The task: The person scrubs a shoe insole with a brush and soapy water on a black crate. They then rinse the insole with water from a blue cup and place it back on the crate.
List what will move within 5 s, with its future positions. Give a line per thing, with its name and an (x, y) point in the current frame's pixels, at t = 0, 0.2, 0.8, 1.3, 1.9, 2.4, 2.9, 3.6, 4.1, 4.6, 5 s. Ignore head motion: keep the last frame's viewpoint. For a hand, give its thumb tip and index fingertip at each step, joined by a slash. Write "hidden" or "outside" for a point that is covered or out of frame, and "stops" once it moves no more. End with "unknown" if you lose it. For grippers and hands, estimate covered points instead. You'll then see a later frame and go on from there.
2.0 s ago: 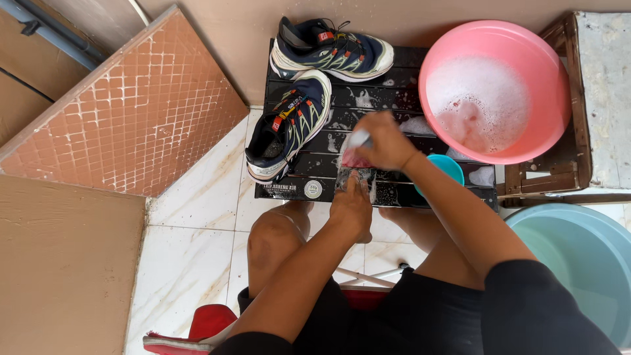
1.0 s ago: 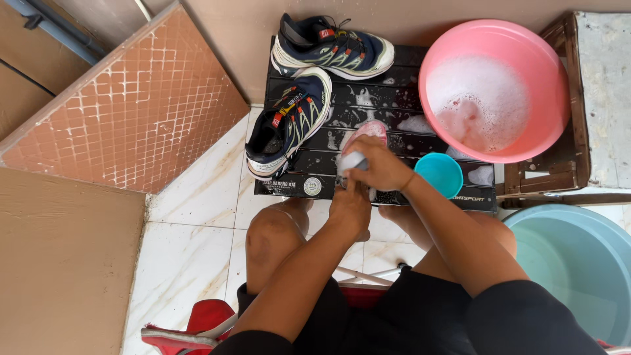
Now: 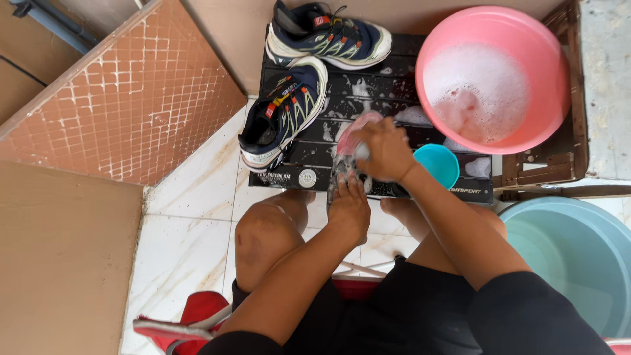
small grey-white scrub brush: (362, 150) (381, 133) (357, 148) (370, 121) (364, 135) (384, 128) (371, 139) (378, 136) (363, 146) (362, 146) (371, 126)
left hand: (357, 239)/(358, 184) (355, 239)/(359, 183) (359, 239)/(361, 183) (362, 238)/(361, 183) (367, 225)/(364, 182) (362, 205)/(365, 176) (363, 202)/(367, 172) (362, 196)/(366, 170) (362, 195)/(366, 170) stops
right hand: (364, 156)/(357, 139) (371, 148)/(368, 132) (354, 156)/(351, 137) (360, 141)/(365, 122) (356, 153)/(361, 132) (380, 139)/(383, 121) (367, 153)/(362, 134) (374, 147)/(370, 132) (364, 149)/(357, 136) (359, 150)/(354, 134) (363, 141)/(360, 127)

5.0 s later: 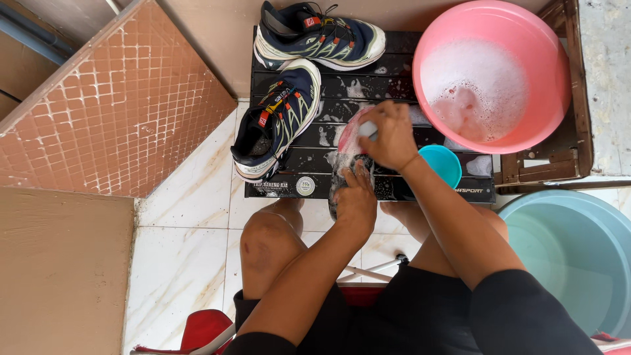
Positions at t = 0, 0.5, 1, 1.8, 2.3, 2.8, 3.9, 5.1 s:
pink and black shoe insole: (352, 161) (352, 161) (349, 163) (350, 164) (350, 160) (350, 163) (353, 180) (355, 177)
small grey-white scrub brush: (368, 129) (362, 126) (353, 135) (339, 144) (351, 129) (363, 120) (337, 150) (349, 137)
left hand: (362, 195)/(362, 172) (363, 200)/(364, 171) (361, 203)/(361, 180) (361, 202)/(360, 178) (362, 205)/(364, 177) (358, 210)/(366, 170) (365, 210)/(361, 174) (365, 198)/(362, 173)
right hand: (360, 146)/(357, 130) (353, 143)/(356, 126) (345, 151)/(347, 133) (336, 151)/(338, 134) (340, 148)/(347, 127) (353, 132)/(362, 111) (335, 154)/(341, 135) (341, 152)/(343, 134)

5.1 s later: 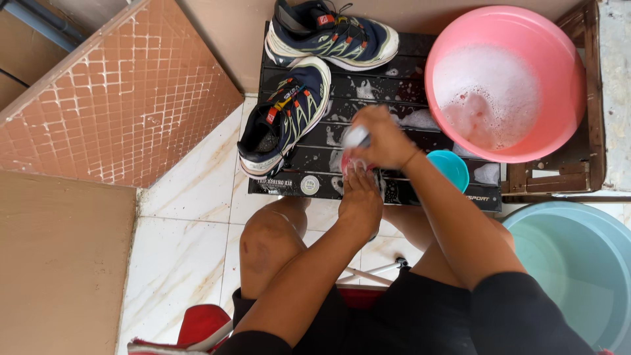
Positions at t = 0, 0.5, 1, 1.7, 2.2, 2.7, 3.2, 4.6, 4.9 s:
pink and black shoe insole: (360, 177) (362, 180) (359, 177) (362, 173) (363, 170) (362, 170) (366, 180) (350, 160) (349, 159)
small grey-white scrub brush: (357, 137) (364, 143) (363, 155) (378, 148) (377, 121) (361, 116) (484, 102) (369, 156) (361, 156)
left hand: (369, 199)/(367, 174) (369, 201)/(368, 173) (369, 199)/(368, 172) (371, 215)/(367, 170) (370, 211)/(367, 170) (372, 195)/(367, 166) (367, 179)/(381, 173) (345, 218)/(347, 173) (341, 209)/(348, 166)
right hand: (348, 152)/(351, 134) (358, 156)/(359, 137) (364, 162)/(362, 141) (377, 159)/(377, 139) (367, 136)/(374, 116) (352, 130)/(363, 108) (464, 108)/(493, 96) (366, 161)/(365, 141) (360, 157)/(362, 142)

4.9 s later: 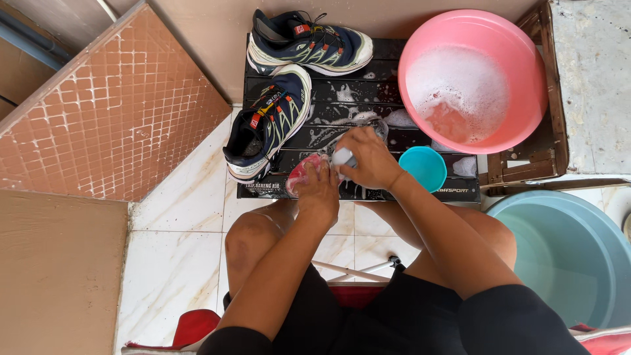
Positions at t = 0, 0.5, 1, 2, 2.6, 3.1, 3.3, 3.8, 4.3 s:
small grey-white scrub brush: (343, 157) (349, 152) (367, 142) (356, 154) (345, 148) (347, 135) (353, 128) (355, 124) (325, 156)
left hand: (328, 210)/(333, 168) (328, 208)/(327, 163) (328, 210)/(327, 163) (334, 216)/(330, 165) (346, 222)/(345, 177) (351, 220)/(346, 184) (350, 220)/(346, 182) (349, 206)/(340, 167) (340, 188)/(342, 170)
right hand: (342, 157)/(343, 144) (350, 159)/(349, 148) (361, 157)/(363, 145) (348, 168)/(348, 155) (340, 146)/(341, 143) (339, 145)/(346, 135) (337, 141)/(344, 131) (346, 125)/(359, 119) (322, 154)/(328, 138)

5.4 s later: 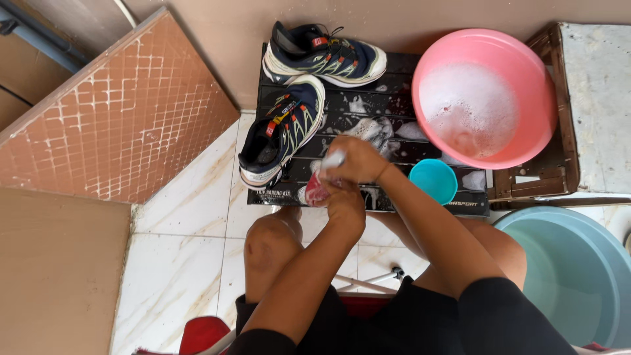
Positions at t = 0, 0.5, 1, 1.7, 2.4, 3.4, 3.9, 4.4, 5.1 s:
pink and black shoe insole: (347, 158) (345, 163) (350, 158) (339, 169) stops
small grey-white scrub brush: (333, 160) (343, 152) (377, 114) (361, 128) (371, 116) (369, 127) (372, 128) (373, 142) (359, 167)
left hand: (351, 194)/(351, 178) (349, 194)/(353, 173) (352, 195)/(355, 168) (347, 222)/(350, 178) (355, 217)/(351, 175) (354, 222)/(352, 176) (347, 218)/(338, 177) (335, 211)/(332, 180) (338, 215)/(334, 178)
right hand: (328, 162)/(335, 147) (339, 147)/(351, 138) (363, 118)/(377, 110) (349, 138)/(352, 125) (358, 125)/(362, 115) (354, 139)/(353, 125) (365, 131)/(369, 121) (367, 154)/(364, 138) (360, 181)/(352, 165)

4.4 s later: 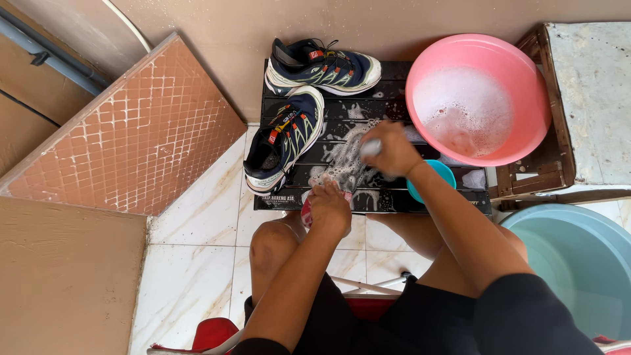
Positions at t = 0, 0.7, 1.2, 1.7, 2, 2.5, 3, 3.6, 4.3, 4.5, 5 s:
small grey-white scrub brush: (371, 148) (358, 172) (350, 183) (366, 140) (357, 146) (349, 128) (350, 138) (354, 181) (358, 160) (364, 142) (349, 128)
left hand: (336, 216)/(333, 187) (341, 220)/(335, 184) (342, 215)/(335, 184) (338, 223)/(336, 183) (339, 222)/(337, 184) (339, 213)/(339, 182) (340, 204)/(340, 182) (347, 203)/(343, 183) (341, 211)/(340, 181) stops
right hand: (365, 160)/(361, 145) (359, 186)/(352, 171) (353, 185)/(347, 171) (357, 156)/(364, 138) (353, 157)/(358, 139) (341, 143)/(349, 125) (343, 154)/(343, 139) (355, 183)/(349, 168) (358, 176)/(355, 159) (358, 154)/(361, 137) (342, 149)/(347, 127)

